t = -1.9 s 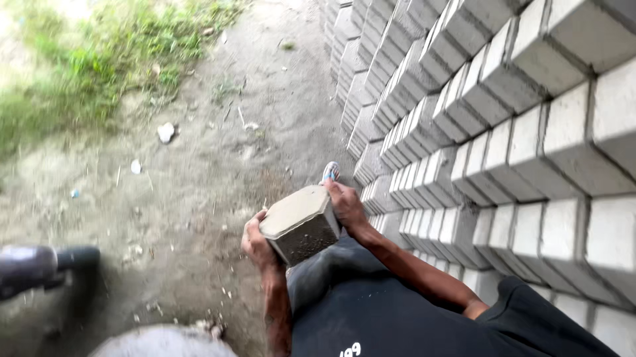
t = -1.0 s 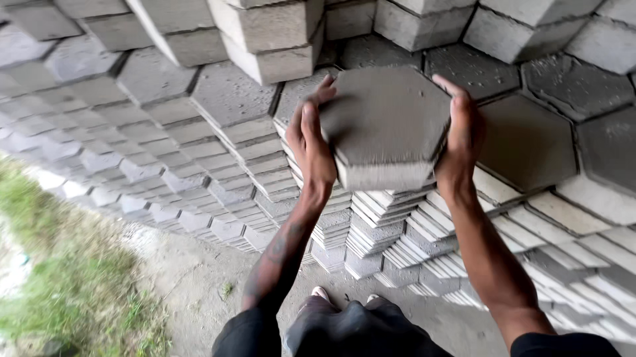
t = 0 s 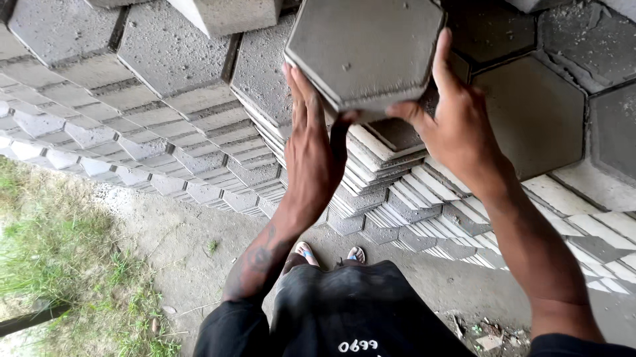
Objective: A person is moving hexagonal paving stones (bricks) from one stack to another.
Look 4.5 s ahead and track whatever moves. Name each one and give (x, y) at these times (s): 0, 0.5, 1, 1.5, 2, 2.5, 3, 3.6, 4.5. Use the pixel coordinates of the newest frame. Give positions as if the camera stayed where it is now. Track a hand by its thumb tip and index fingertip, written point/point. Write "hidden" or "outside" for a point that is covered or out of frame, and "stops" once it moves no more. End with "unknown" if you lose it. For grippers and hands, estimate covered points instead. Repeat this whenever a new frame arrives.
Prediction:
gray hexagonal paving stone: (365, 55) outside outside outside outside outside outside hidden hidden
left hand: (350, 110)/(297, 71) outside (430, 3)/outside (431, 1)/outside outside (433, 1)/outside (439, 6)/outside (480, 132)/(484, 135) outside
right hand: (392, 107)/(449, 30) outside (438, 5)/outside (440, 1)/outside outside outside outside (478, 141)/(475, 142) outside

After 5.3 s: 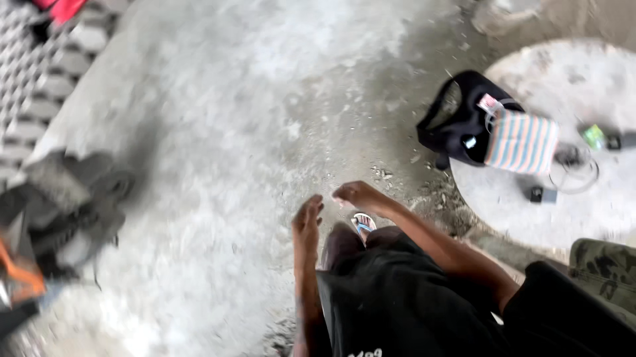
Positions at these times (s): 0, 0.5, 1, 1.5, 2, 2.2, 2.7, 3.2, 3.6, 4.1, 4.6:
left hand: (314, 202)/(320, 194) outside/(356, 2) outside outside outside outside outside outside outside outside outside
right hand: (333, 190)/(333, 198) outside/(382, 5) outside outside outside outside outside outside outside outside outside

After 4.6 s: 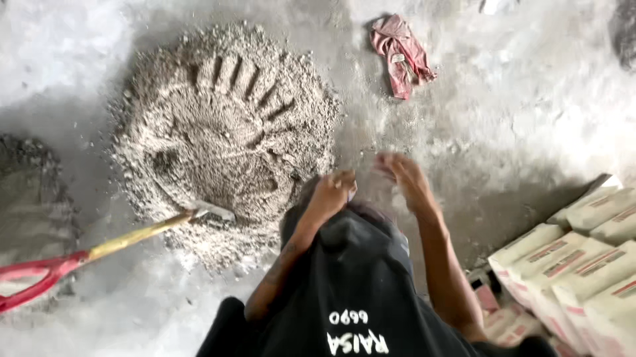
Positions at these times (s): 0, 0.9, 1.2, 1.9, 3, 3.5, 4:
left hand: (356, 180)/(356, 175) outside outside outside outside outside outside
right hand: (387, 155)/(377, 154) outside outside outside outside outside outside

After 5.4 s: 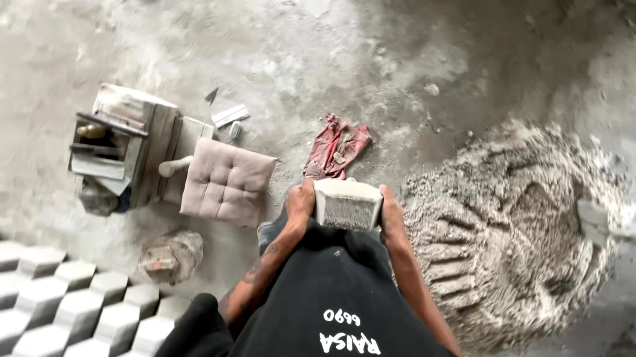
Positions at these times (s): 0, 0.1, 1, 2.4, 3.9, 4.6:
gray hexagonal paving stone: (348, 203) (343, 170) outside outside outside outside
left hand: (312, 178)/(314, 191) (303, 154)/(308, 166) outside outside outside outside
right hand: (376, 182)/(371, 193) (372, 148)/(366, 163) outside outside outside outside

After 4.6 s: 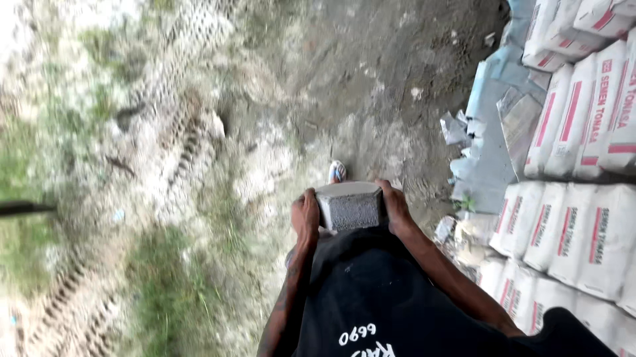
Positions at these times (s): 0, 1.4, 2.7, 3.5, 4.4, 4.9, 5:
gray hexagonal paving stone: (350, 205) outside outside outside outside outside outside
left hand: (313, 191)/(319, 203) outside outside outside outside outside outside
right hand: (376, 177)/(370, 197) outside outside outside outside outside outside

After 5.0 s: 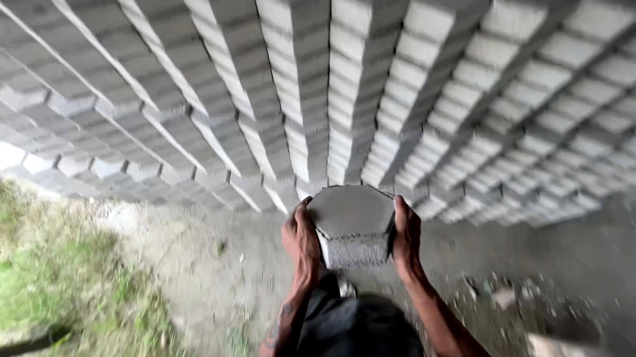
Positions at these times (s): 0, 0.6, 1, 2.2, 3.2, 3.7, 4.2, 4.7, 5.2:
gray hexagonal paving stone: (352, 223) outside outside outside outside hidden hidden hidden hidden
left hand: (302, 205)/(311, 197) outside outside outside outside (461, 154)/(485, 168) (522, 289)/(519, 326) outside outside
right hand: (398, 203)/(388, 207) outside outside outside outside (514, 181)/(493, 162) (549, 314)/(515, 283) outside outside

